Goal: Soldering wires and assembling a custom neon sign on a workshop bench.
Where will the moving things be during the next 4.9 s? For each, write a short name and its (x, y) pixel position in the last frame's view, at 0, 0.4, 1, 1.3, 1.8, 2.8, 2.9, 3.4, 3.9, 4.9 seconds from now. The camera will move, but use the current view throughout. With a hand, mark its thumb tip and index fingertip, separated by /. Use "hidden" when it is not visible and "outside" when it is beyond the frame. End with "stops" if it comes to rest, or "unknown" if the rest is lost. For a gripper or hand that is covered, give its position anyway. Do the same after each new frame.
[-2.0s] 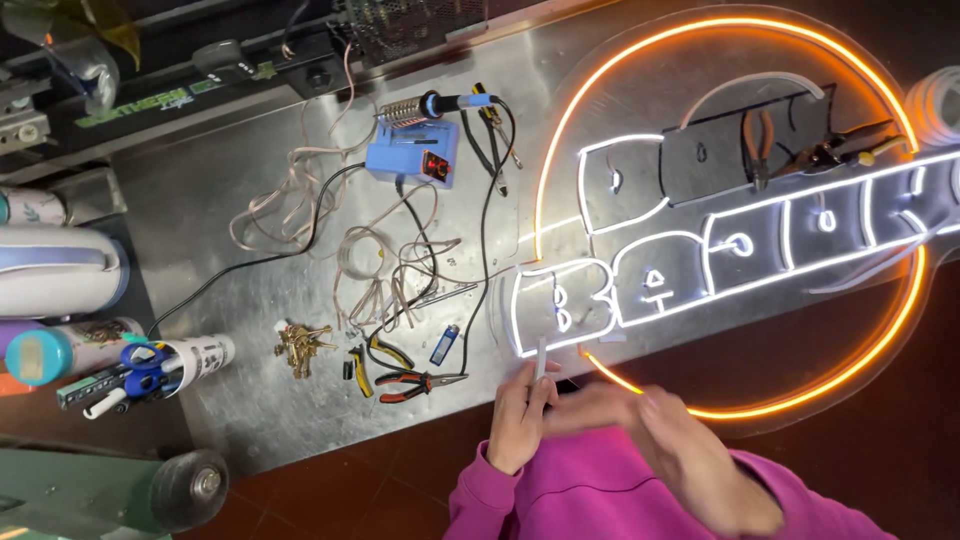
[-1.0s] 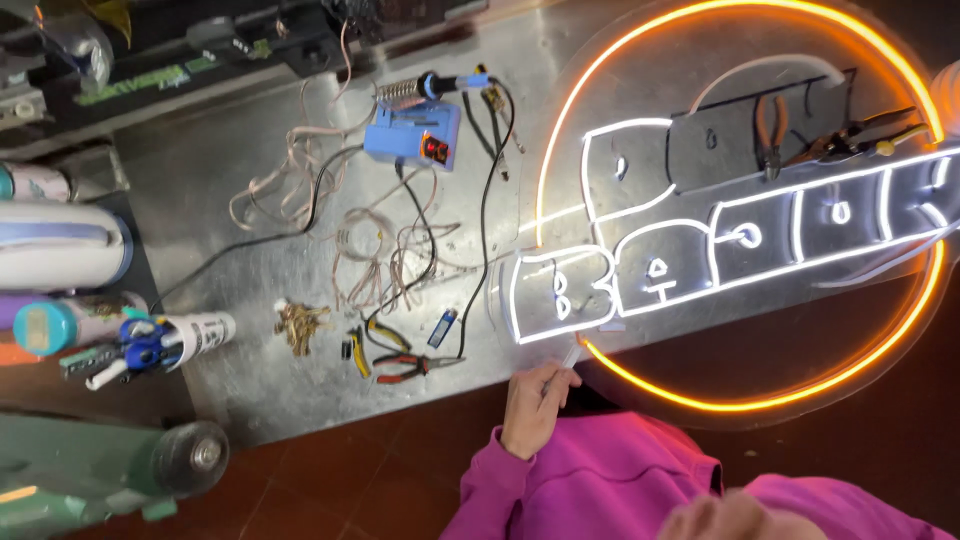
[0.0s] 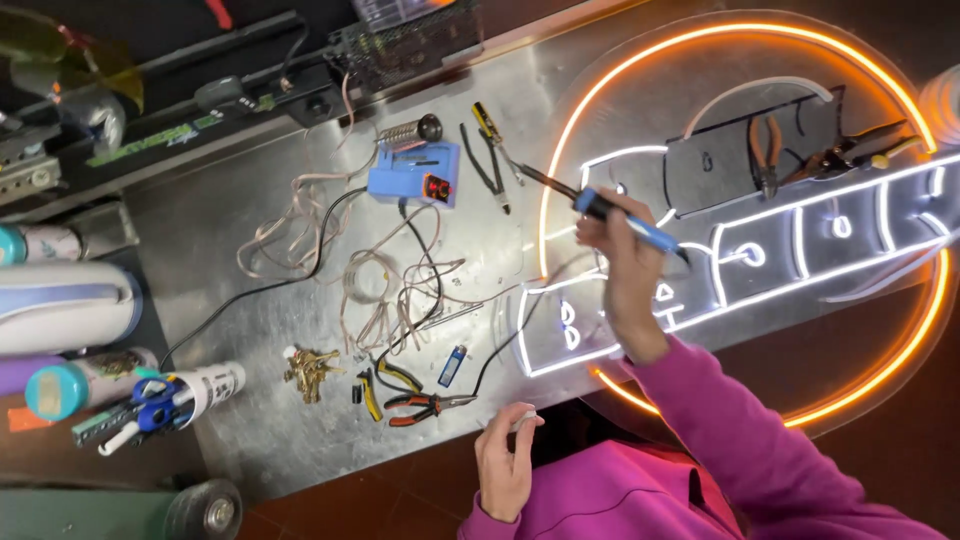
blue and black soldering iron: (597, 206) (827, 292) (879, 308) (878, 333) (850, 326) (869, 299) (872, 299) (886, 295) (896, 290) (887, 296)
short white neon strip piece: (523, 420) (561, 269) (747, 183) (793, 193) hidden hidden hidden hidden hidden hidden
left hand: (532, 422)/(533, 407) (624, 309)/(634, 295) (752, 233)/(769, 223) (786, 231)/(801, 230) (791, 210)/(812, 213) (824, 222)/(834, 219) (824, 222)/(833, 219) (813, 214)/(848, 208) (813, 216)/(850, 211) (813, 220)/(856, 218)
right hand: (613, 215)/(605, 193) (819, 309)/(811, 301) (891, 340)/(855, 333) (891, 368)/(858, 349) (855, 364)/(831, 338) (850, 339)/(842, 321) (851, 339)/(844, 320) (864, 335)/(856, 315) (864, 325)/(861, 308) (857, 331)/(854, 313)

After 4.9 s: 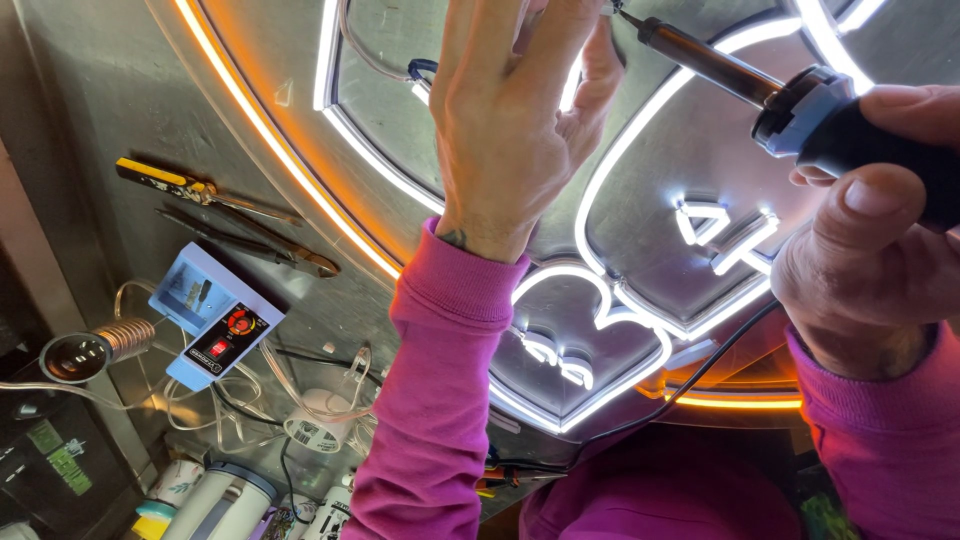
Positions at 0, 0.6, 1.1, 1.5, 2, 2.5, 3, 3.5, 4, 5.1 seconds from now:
blue and black soldering iron: (811, 117) (818, 119) (812, 130) (810, 132) (806, 134) (805, 137) (804, 134) (807, 138) (811, 142) (822, 146)
left hand: (591, 32)/outside (595, 38)/outside (589, 45)/outside (589, 46)/outside (597, 47)/(606, 1) (596, 46)/(599, 11) (595, 47)/(605, 12) (600, 48)/(607, 21) (606, 51)/(610, 27) (608, 54)/(606, 36)
right hand: (880, 195)/(880, 109) (897, 194)/(886, 113) (888, 209)/(871, 118) (883, 209)/(875, 124) (870, 217)/(872, 128) (869, 220)/(871, 132) (869, 222)/(874, 128) (876, 216)/(877, 130) (873, 230)/(866, 172) (881, 228)/(868, 195)

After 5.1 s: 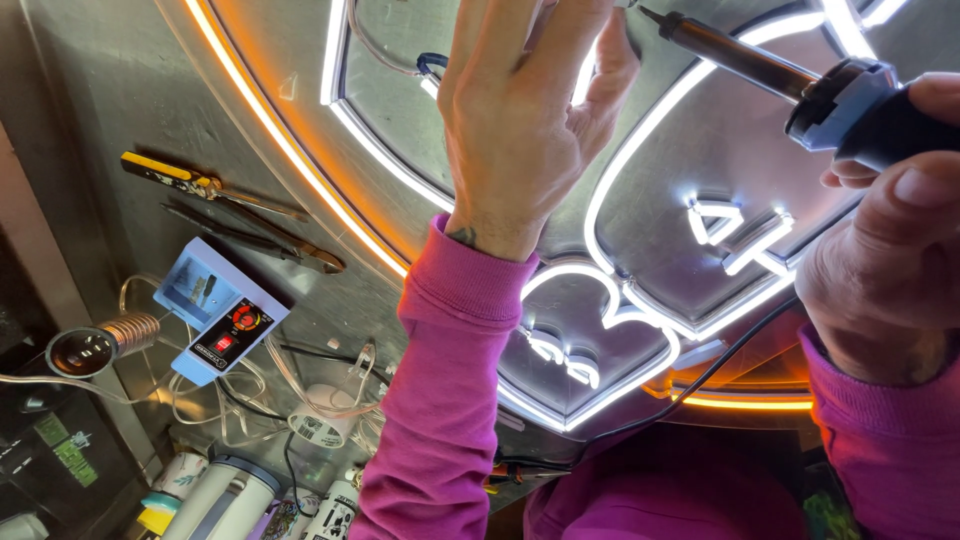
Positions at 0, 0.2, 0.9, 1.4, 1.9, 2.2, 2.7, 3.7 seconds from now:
left hand: (615, 25)/(616, 2) (611, 23)/outside (607, 20)/outside (614, 21)/outside (616, 22)/outside (612, 22)/outside (612, 12)/outside (603, 15)/outside
right hand: (914, 189)/(897, 156) (923, 185)/(914, 101) (919, 180)/(915, 98) (915, 182)/(914, 98) (907, 181)/(895, 142) (908, 180)/(890, 146) (903, 178)/(889, 142) (914, 210)/(906, 133)

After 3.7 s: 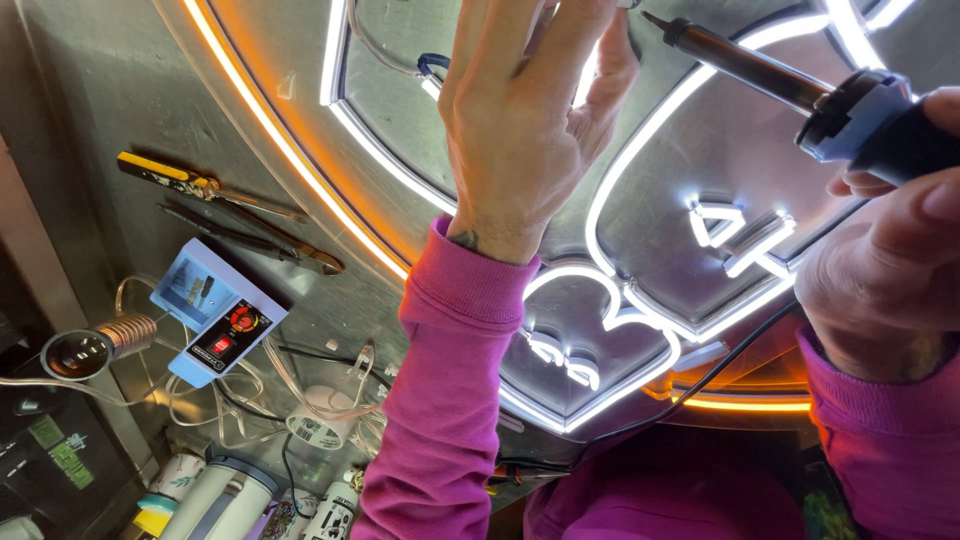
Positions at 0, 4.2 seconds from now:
blue and black soldering iron: (858, 120) (499, 438)
left hand: (616, 19)/outside outside
right hand: (934, 220)/(923, 142) (524, 475)/(521, 453)

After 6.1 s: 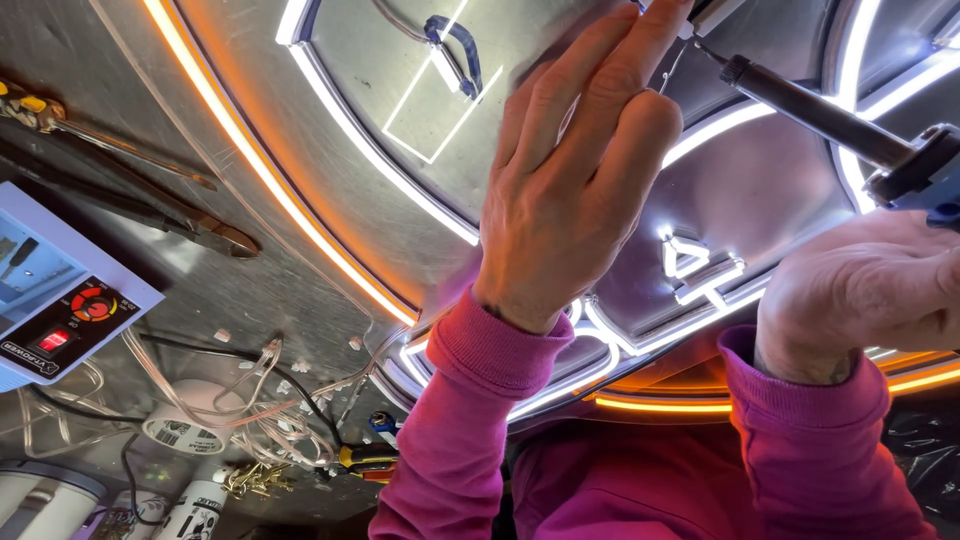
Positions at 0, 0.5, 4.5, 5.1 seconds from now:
blue and black soldering iron: (926, 163) (912, 163) (862, 109) (865, 101)
thin solder wire: (669, 72) (669, 72) (625, 51) hidden
left hand: (668, 93)/(660, 129) (667, 92)/(664, 123) (638, 70)/(627, 102) (642, 68)/(641, 51)

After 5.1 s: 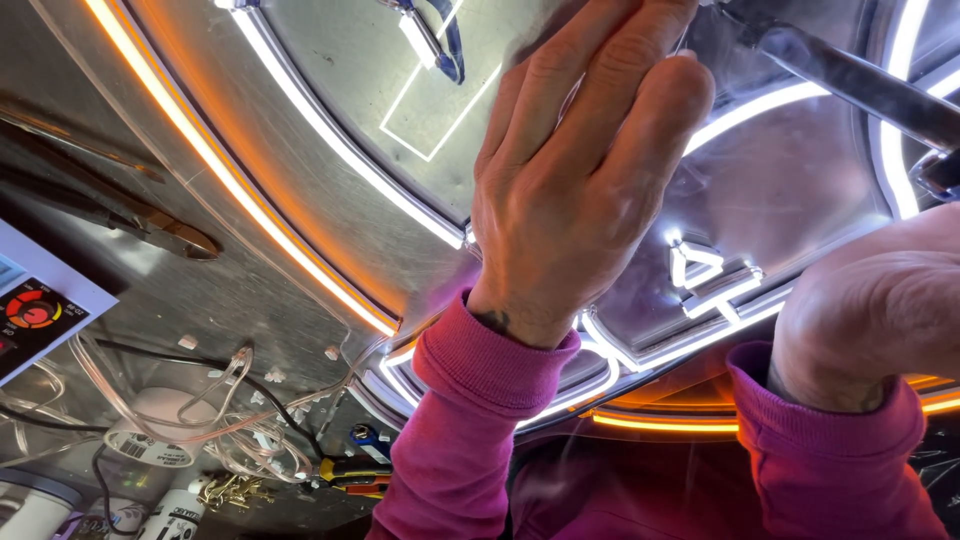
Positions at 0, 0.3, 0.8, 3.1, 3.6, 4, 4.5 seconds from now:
blue and black soldering iron: (922, 123) (918, 118) (930, 126) hidden hidden hidden outside
left hand: (697, 64)/(703, 43) (675, 50)/(679, 85) (681, 53)/(686, 58) (690, 79)/(664, 119) (667, 135)/(650, 143) outside outside
right hand: (956, 308)/(916, 164) outside/(896, 188) outside/(888, 220) unknown

